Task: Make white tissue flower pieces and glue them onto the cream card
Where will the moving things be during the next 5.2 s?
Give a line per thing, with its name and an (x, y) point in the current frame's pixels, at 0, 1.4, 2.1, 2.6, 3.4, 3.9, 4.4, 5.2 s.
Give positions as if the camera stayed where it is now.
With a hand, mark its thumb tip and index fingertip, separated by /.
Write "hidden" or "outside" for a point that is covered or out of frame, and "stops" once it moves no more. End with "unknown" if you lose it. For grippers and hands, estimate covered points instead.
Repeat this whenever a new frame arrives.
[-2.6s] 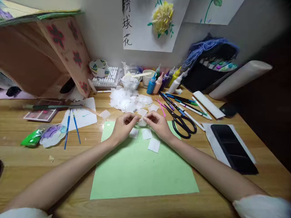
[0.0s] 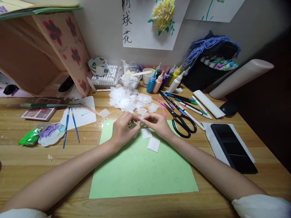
white tissue square: (141, 122) (141, 120) (140, 117) (146, 115) hidden hidden hidden hidden
white tissue square: (146, 133) (146, 133) (146, 133) (146, 133) (144, 124) (142, 119) (142, 120) (143, 117)
left hand: (140, 122)/(139, 123) (140, 123)/(141, 121) (136, 118)/(136, 119) (126, 108)/(126, 110) (134, 118)/(135, 120) (140, 122)/(138, 127) stops
right hand: (141, 121)/(142, 121) (142, 121)/(140, 122) (143, 118)/(144, 121) (150, 110)/(149, 110) (145, 123)/(146, 124) (143, 118)/(144, 119) stops

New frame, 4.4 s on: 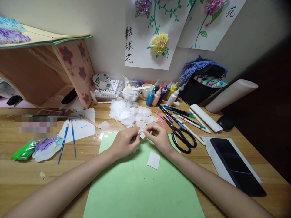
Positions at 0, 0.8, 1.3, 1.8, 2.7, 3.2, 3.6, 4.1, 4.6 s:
left hand: (139, 136)/(137, 142) (140, 135)/(137, 141) (139, 136)/(136, 141) (138, 132)/(136, 140) (139, 136)/(138, 142) (136, 132)/(134, 139) (138, 132)/(134, 139) (136, 133)/(132, 140) (138, 133)/(140, 137)
right hand: (144, 131)/(145, 132) (144, 131)/(144, 132) (149, 128)/(148, 131) (145, 132)/(142, 128) (146, 131)/(145, 134) (156, 122)/(155, 124) (145, 132)/(145, 125) (153, 123)/(151, 121) (144, 134)/(137, 131)

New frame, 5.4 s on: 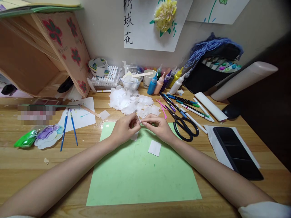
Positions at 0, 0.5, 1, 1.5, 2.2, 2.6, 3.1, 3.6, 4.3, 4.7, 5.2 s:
white tissue square: (140, 122) (141, 124) (141, 123) (142, 125) (142, 125) (142, 125) (143, 123) (142, 121) (147, 118) hidden hidden
white tissue square: (134, 136) (134, 136) (134, 136) (134, 136) (134, 136) (134, 136) (134, 136) (134, 136) (134, 136) (133, 136) (139, 127)
left hand: (139, 123)/(136, 126) (139, 126)/(136, 129) (139, 126)/(136, 127) (139, 125)/(137, 128) (139, 125)/(137, 128) (139, 125)/(137, 128) (142, 123)/(141, 123) (140, 119)/(139, 122) (128, 108)/(127, 112) (123, 110)/(121, 105) (131, 113)/(133, 114)
right hand: (143, 123)/(138, 122) (142, 125)/(139, 125) (143, 123)/(141, 125) (143, 125)/(141, 125) (142, 125)/(141, 125) (142, 126)/(141, 125) (144, 122)/(146, 124) (146, 121)/(148, 123) (151, 115)/(153, 118) (137, 139)/(136, 135) (143, 127)/(142, 127)

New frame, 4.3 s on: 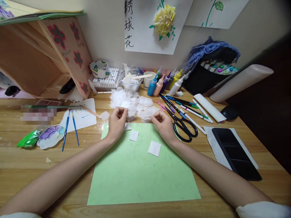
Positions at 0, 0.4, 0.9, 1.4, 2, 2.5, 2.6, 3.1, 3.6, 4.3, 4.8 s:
white tissue square: (134, 136) (133, 137) (139, 127) (145, 122) (141, 139) stops
left hand: (128, 109)/(128, 113) (123, 111)/(121, 107) (131, 114)/(133, 115) (140, 124)/(139, 125) (142, 126)/(141, 126) (140, 124)/(141, 126) (141, 125)/(140, 127) (139, 125)/(139, 129) (142, 126)/(142, 126) (140, 122)/(139, 124) (139, 125)/(139, 123)
right hand: (150, 116)/(152, 119) (137, 140)/(136, 135) (143, 128)/(142, 128) (151, 118)/(152, 119) (145, 124)/(147, 126) (147, 123)/(148, 124) (146, 124)/(147, 125) (146, 125)/(146, 126) (144, 125)/(146, 125) (144, 124)/(143, 123) (147, 123)/(144, 121)

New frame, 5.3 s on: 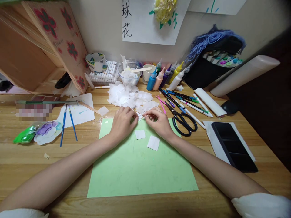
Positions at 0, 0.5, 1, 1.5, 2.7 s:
left hand: (137, 118)/(137, 118) (138, 115)/(138, 116) (141, 120)/(143, 117) (140, 119)/(142, 117) unknown
right hand: (146, 117)/(143, 116) (144, 117)/(144, 113) (143, 117)/(142, 119) (143, 117)/(142, 118) (173, 165)/(169, 166)

